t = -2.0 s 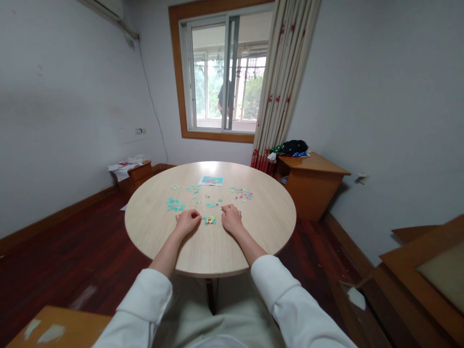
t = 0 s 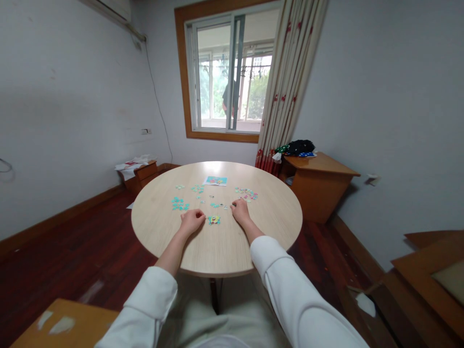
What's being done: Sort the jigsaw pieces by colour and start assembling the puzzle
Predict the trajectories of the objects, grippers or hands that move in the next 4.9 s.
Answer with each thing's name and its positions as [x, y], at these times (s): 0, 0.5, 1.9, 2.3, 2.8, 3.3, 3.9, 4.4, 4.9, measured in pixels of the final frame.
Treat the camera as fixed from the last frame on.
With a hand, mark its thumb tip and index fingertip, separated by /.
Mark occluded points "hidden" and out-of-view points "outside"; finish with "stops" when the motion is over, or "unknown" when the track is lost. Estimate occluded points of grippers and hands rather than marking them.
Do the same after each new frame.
small turquoise jigsaw piece: [232, 205] [233, 205] [244, 200] stops
left hand: [204, 215]/[204, 219] [204, 216]/[204, 219] [204, 215]/[204, 219] [204, 216]/[204, 219] [204, 216]/[204, 219] [204, 215]/[204, 219] [204, 215]/[204, 218] [203, 214]/[204, 217] [212, 208]/[215, 207]
right hand: [232, 206]/[231, 205] [232, 206]/[232, 205] [245, 197]/[247, 197] stops

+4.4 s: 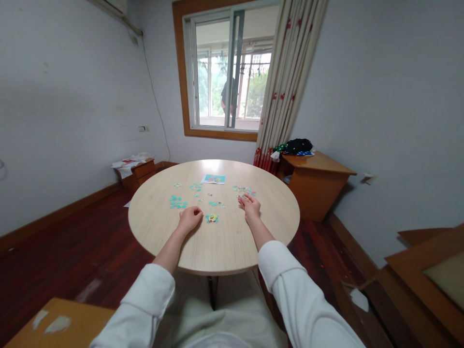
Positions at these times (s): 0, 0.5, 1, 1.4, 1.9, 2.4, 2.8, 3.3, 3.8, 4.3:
small turquoise jigsaw piece: [211, 203] [213, 204] [213, 204] [210, 204] [208, 205] [207, 207] [207, 207] [204, 203] [200, 201] [200, 201]
left hand: [201, 212]/[202, 215] [210, 206]/[213, 206] [212, 206]/[214, 207] [209, 205]/[211, 207] [207, 208]/[208, 207] [207, 208]/[207, 208] [207, 209]/[208, 208] [206, 203]/[204, 201] [200, 200]/[196, 198] [199, 198]/[195, 198]

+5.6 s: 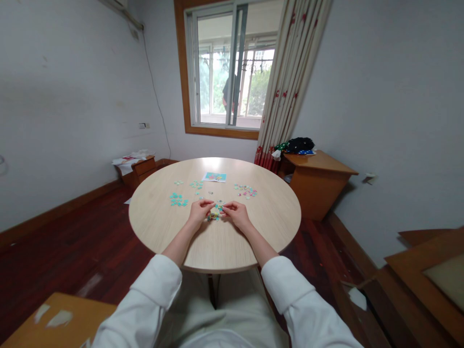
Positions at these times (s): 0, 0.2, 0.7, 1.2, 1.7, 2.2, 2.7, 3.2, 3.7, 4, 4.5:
small turquoise jigsaw piece: [220, 207] [220, 207] [220, 207] [219, 207] [223, 206] [222, 207] [223, 207] [222, 207] [224, 205] [233, 203] [232, 202]
left hand: [217, 204]/[214, 204] [218, 205]/[214, 205] [217, 205]/[214, 204] [218, 205]/[214, 205] [213, 202]/[210, 202] [217, 207]/[216, 207] [217, 208]/[217, 208] [219, 211]/[218, 210] [209, 203]/[210, 206] [215, 218]/[212, 217] [211, 214]/[212, 215]
right hand: [221, 208]/[224, 207] [221, 208]/[223, 208] [220, 208]/[223, 208] [220, 208]/[223, 208] [222, 206]/[225, 205] [222, 206]/[226, 206] [222, 206]/[225, 206] [222, 207]/[225, 206] [225, 204]/[227, 201] [233, 201]/[233, 198] [233, 201]/[234, 200]

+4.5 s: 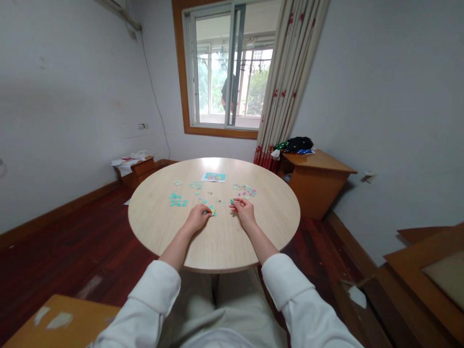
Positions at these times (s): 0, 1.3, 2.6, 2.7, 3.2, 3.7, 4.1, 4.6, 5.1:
small turquoise jigsaw piece: [232, 202] [226, 206] [220, 212] stops
left hand: [211, 214]/[212, 215] [210, 214]/[211, 213] [214, 216]/[214, 214] [214, 216]/[214, 214] [214, 216]/[214, 214] [213, 215]/[214, 213] [202, 205]/[205, 208] [202, 205]/[205, 207] [198, 203]/[201, 206]
right hand: [232, 201]/[234, 200] [226, 205]/[228, 205] [224, 212]/[221, 212] [224, 212]/[221, 212] [223, 213]/[221, 213] [224, 209]/[226, 209] [235, 200]/[234, 202] [226, 209]/[221, 209] [229, 207]/[225, 205]

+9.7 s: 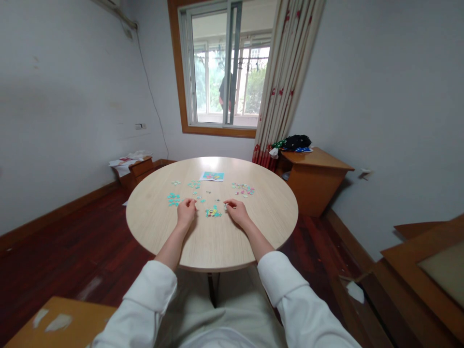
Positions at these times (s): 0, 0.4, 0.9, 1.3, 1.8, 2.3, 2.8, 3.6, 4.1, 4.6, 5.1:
left hand: [193, 201]/[197, 203] [196, 203]/[198, 203] [205, 212]/[206, 213] [204, 211]/[204, 212] [203, 211]/[204, 212] [204, 211]/[204, 212] [203, 211]/[204, 212] [204, 209]/[204, 210] [216, 215]/[217, 206] [216, 214]/[216, 210] [207, 212]/[206, 209]
right hand: [228, 206]/[223, 204] [228, 205]/[222, 204] [224, 209]/[220, 207] [223, 210]/[220, 207] [223, 209]/[221, 207] [226, 206]/[224, 202] [231, 204]/[228, 199] [225, 206]/[226, 200] [220, 210]/[219, 205] [219, 212]/[217, 206] [220, 208]/[219, 204]

